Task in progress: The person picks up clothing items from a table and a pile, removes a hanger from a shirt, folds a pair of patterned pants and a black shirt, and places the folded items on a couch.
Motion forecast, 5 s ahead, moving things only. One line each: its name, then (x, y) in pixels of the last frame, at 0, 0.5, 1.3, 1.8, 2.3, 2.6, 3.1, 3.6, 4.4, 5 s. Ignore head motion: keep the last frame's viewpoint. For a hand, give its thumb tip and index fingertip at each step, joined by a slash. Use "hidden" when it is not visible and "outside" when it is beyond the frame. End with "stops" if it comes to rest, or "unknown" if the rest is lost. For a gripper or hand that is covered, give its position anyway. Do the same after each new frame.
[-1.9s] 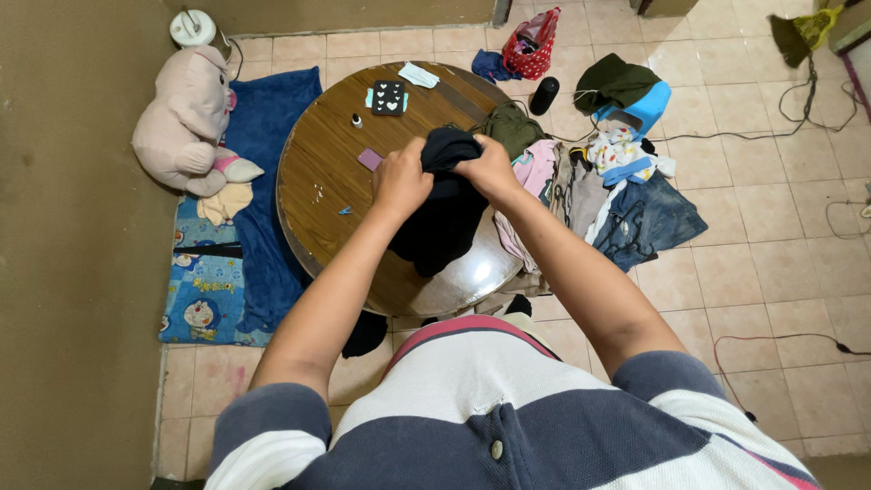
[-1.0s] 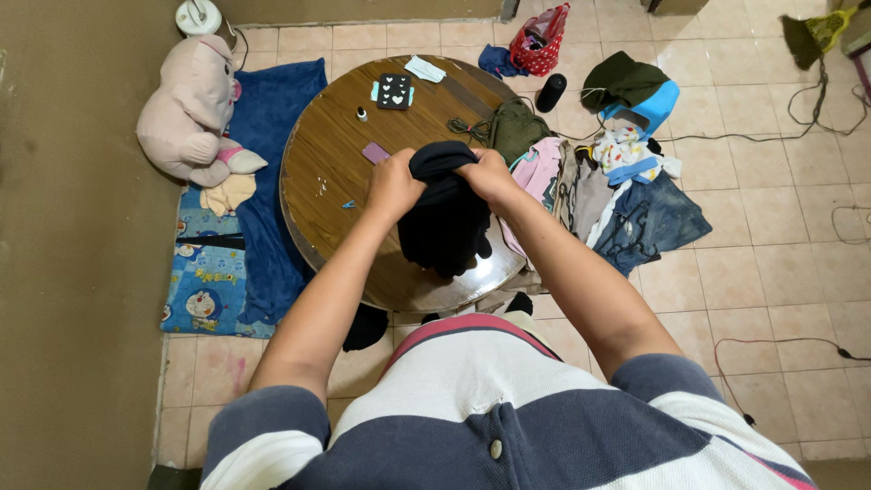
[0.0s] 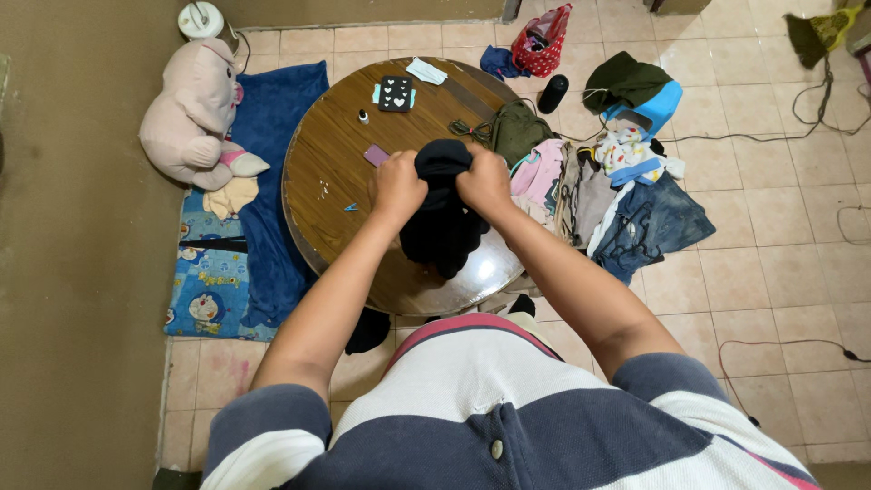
black shirt with ties: (442, 208) (435, 206) (438, 205) (438, 203) (431, 199) (430, 176) (404, 191) (438, 206) (453, 163) (419, 204)
left hand: (416, 173)/(420, 162) (418, 173)/(434, 155) (403, 174)/(407, 167) (435, 166)/(432, 134) (432, 156)/(417, 120) (401, 154)/(378, 130) (398, 150)/(394, 133) (405, 170)/(393, 134) (367, 161)/(379, 164) (429, 176)/(431, 159)
right hand: (465, 169)/(460, 149) (442, 169)/(431, 172) (451, 169)/(447, 148) (456, 159)/(449, 138) (449, 160)/(458, 159) (531, 110)/(526, 112) (530, 150)/(531, 139) (455, 158)/(452, 165) (544, 86)/(529, 93) (459, 154)/(455, 150)

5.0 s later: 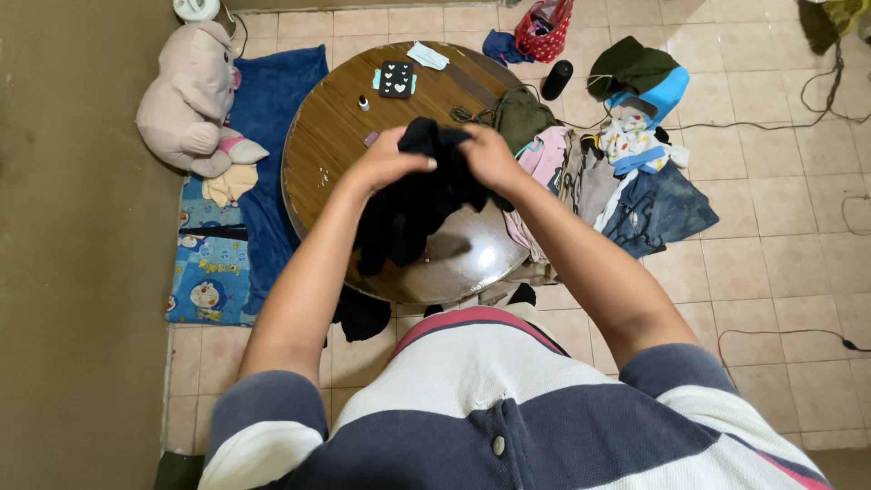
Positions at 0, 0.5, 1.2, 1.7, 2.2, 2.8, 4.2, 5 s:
black shirt with ties: (418, 193) (444, 184) (418, 196) (435, 214) (446, 197) (411, 196) (465, 184) (444, 187)
left hand: (428, 164)/(429, 147) (369, 173)/(367, 169) (442, 159)/(442, 136) (414, 181)/(421, 177) (425, 199)/(423, 183) (386, 134)/(426, 148) (456, 186)/(463, 181) (410, 166)/(413, 160)
right hand: (458, 142)/(454, 137) (498, 106)/(483, 112) (437, 182)/(433, 181) (437, 155)/(446, 159) (472, 122)/(482, 114) (439, 180)/(437, 199) (471, 100)/(465, 108) (498, 133)/(483, 110)

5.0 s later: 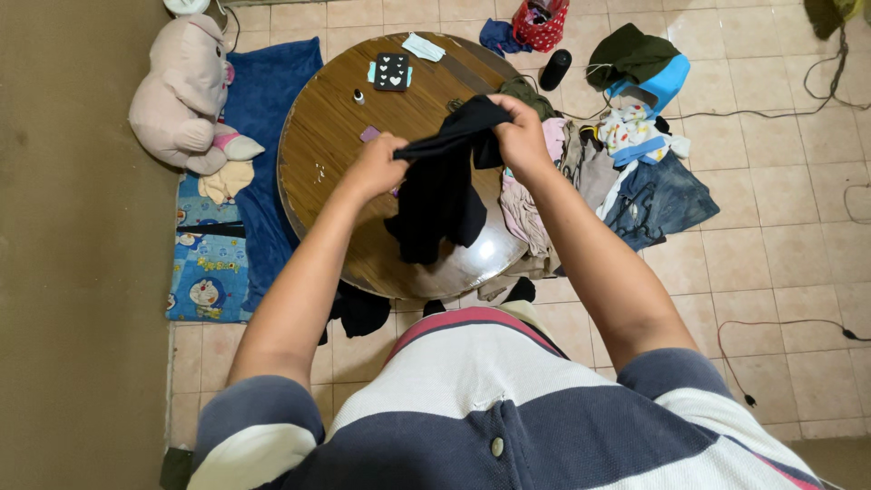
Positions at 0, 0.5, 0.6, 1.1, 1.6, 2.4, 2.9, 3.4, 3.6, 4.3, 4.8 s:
black shirt with ties: (441, 184) (435, 161) (429, 169) (412, 150) (414, 156) (471, 162) (473, 166) (470, 165) (466, 179) (491, 224) (482, 212)
left hand: (406, 162)/(409, 156) (385, 153)/(380, 127) (343, 132)/(356, 113) (270, 146)/(269, 134) (326, 116)/(337, 120) (383, 164)/(367, 146) (407, 146)/(411, 137) (315, 163)/(305, 150) (297, 181)/(286, 166) (330, 214)/(333, 194) (322, 206)/(321, 198)
right hand: (494, 128)/(480, 105) (496, 120)/(473, 110) (488, 133)/(465, 129) (556, 100)/(551, 78) (489, 131)/(491, 104) (515, 85)/(507, 72) (532, 125)/(515, 110) (647, 106)/(641, 105) (632, 117)/(629, 120) (629, 112)/(631, 115) (636, 115)/(634, 113)

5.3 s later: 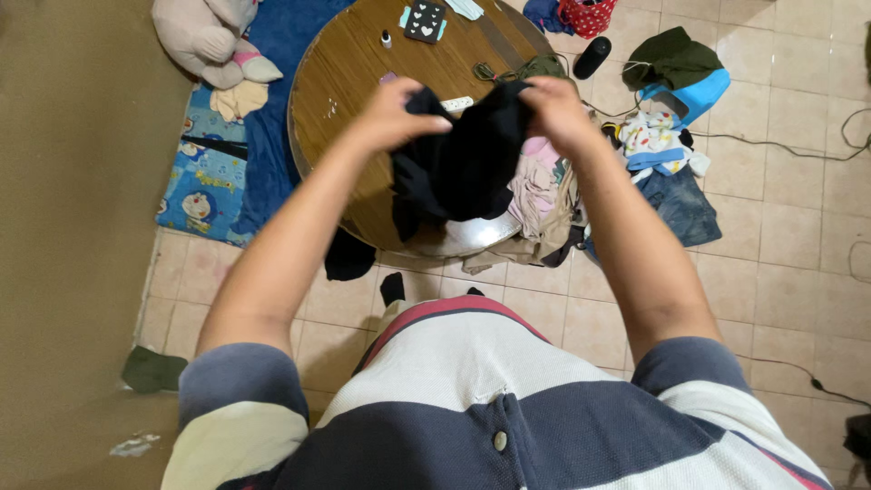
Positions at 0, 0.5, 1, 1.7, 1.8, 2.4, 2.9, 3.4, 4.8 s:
black shirt with ties: (463, 161) (408, 139) (345, 126) (359, 145) (358, 140) (346, 155) (334, 154) (303, 129) (369, 151)
left hand: (445, 124)/(432, 97) (423, 82)/(425, 78) (249, 35)/(216, 19) (348, 94)/(374, 106) (346, 94)/(371, 105) (343, 100)/(355, 97) (304, 80)/(306, 84) (290, 75)/(296, 72) (358, 85)/(368, 111)
right hand: (524, 94)/(515, 93) (438, 152)/(451, 102) (436, 123)/(435, 119) (375, 144)/(384, 119) (378, 146)/(389, 127) (423, 104)/(423, 116) (496, 132)/(497, 125) (509, 167)/(522, 161) (392, 156)/(392, 121)

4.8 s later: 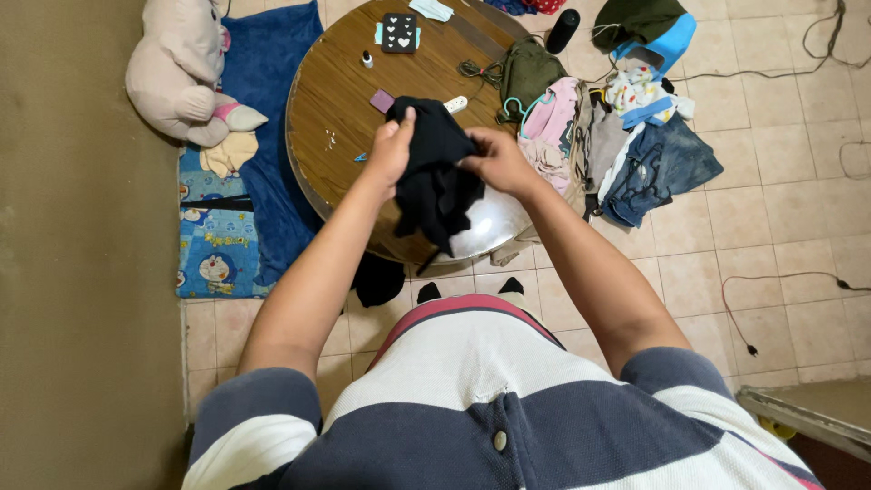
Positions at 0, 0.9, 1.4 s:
black shirt with ties: (433, 171) (439, 170) (431, 128)
left hand: (410, 111)/(420, 133) (381, 120)/(395, 107) (365, 85)/(361, 96)
right hand: (458, 171)/(451, 137) (476, 144)/(484, 127) (545, 86)/(531, 61)

